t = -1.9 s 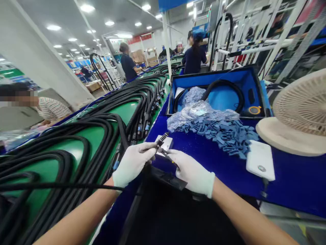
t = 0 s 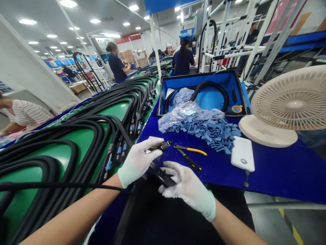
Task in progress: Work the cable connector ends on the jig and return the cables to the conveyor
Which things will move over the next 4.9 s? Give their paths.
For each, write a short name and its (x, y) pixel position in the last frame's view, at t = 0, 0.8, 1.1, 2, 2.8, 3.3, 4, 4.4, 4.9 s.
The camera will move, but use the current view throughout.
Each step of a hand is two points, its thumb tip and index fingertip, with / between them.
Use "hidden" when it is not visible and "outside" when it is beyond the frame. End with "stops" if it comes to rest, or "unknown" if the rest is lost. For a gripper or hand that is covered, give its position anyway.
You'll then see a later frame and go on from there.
black corrugated cable with connector: (127, 139) (121, 150) (120, 148) (117, 110) (124, 115) (114, 116) (100, 162) stops
black corrugated cable with connector: hidden hidden hidden hidden hidden hidden (86, 173) (86, 178) (22, 152)
small blue plastic clip: hidden hidden hidden hidden (145, 140) (133, 142) (81, 234) stops
left hand: (161, 151)/(165, 141) (173, 164)/(177, 166) (172, 170)/(174, 136) (138, 122)/(137, 120) (142, 126)/(142, 126) (130, 125)/(132, 127) (85, 204)/(91, 190) (82, 205)/(81, 198) unknown
right hand: (162, 198)/(161, 165) (177, 173)/(173, 146) (177, 174)/(171, 148) (190, 129)/(189, 127) (148, 144)/(147, 145) (139, 145)/(147, 145) (143, 147)/(146, 147) (145, 147)/(145, 148) (106, 211)/(99, 180)

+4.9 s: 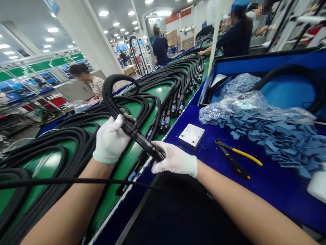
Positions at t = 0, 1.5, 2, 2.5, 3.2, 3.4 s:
yellow-handled cutting pliers: (235, 155) (204, 150) (200, 149) (247, 153) stops
black corrugated cable with connector: (111, 105) (167, 120) (169, 123) (171, 114) (176, 123) (171, 129)
right hand: (155, 170)/(150, 145) (213, 159)/(199, 152) (204, 153)/(205, 154) (221, 163)/(221, 142) (225, 166)/(227, 140) (223, 172)/(222, 139)

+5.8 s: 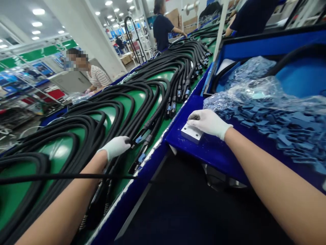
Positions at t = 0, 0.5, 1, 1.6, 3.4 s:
yellow-handled cutting pliers: (255, 147) (255, 147) (255, 147) (239, 141) hidden
black corrugated cable with connector: hidden (121, 140) (137, 111) (159, 126) (185, 97)
small blue plastic clip: (139, 140) (139, 146) hidden hidden hidden
left hand: (134, 141)/(133, 138) (119, 160)/(116, 153) unknown
right hand: (190, 122)/(189, 122) (181, 134)/(180, 134) (178, 167)/(169, 152) (247, 155)/(253, 156) unknown

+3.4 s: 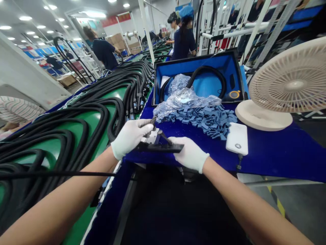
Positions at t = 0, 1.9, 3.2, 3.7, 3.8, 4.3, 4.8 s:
yellow-handled cutting pliers: hidden (180, 143) (180, 143) (180, 143) (180, 143) (180, 143) (173, 142)
black corrugated cable with connector: (120, 119) hidden (66, 139) (88, 165) (88, 165) hidden hidden
black corrugated cable with connector: hidden hidden hidden (57, 181) (54, 174) (75, 150) (98, 144)
small blue plastic clip: hidden hidden (69, 180) (63, 231) (63, 231) hidden hidden

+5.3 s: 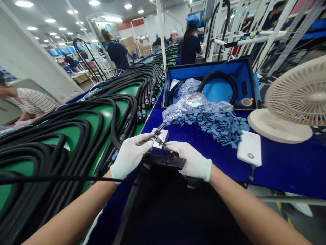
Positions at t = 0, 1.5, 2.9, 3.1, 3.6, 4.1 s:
yellow-handled cutting pliers: (169, 150) (214, 147) stops
black corrugated cable with connector: (115, 136) (167, 140) (118, 143) (118, 147) (122, 138) (117, 99)
right hand: (170, 162)/(162, 160) (177, 160)/(177, 143) (176, 164)/(173, 141) (177, 168)/(172, 143) (181, 157)/(182, 142) (179, 124)/(184, 121)

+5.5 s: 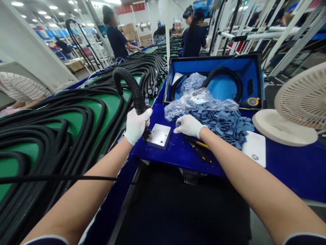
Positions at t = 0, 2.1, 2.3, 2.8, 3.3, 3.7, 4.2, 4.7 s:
yellow-handled cutting pliers: (200, 148) (200, 148) (200, 148) (187, 143) (176, 148) (181, 154) (177, 147) (211, 141)
black corrugated cable with connector: hidden (55, 126) (95, 150) (106, 139) (109, 134) (112, 138) (122, 133) (118, 135)
left hand: (152, 110)/(151, 107) (82, 145)/(79, 136) (130, 172)/(136, 165) (155, 142)/(153, 137) (159, 142)/(160, 136) (169, 130)/(171, 125) (179, 131)/(177, 124) (178, 136)/(180, 125)
right hand: (175, 131)/(178, 128) (121, 190)/(115, 173) (154, 189)/(151, 186) (191, 152)/(190, 153) (173, 162)/(166, 158) (178, 157)/(176, 153) (176, 151)/(177, 152) (188, 159)/(185, 140)

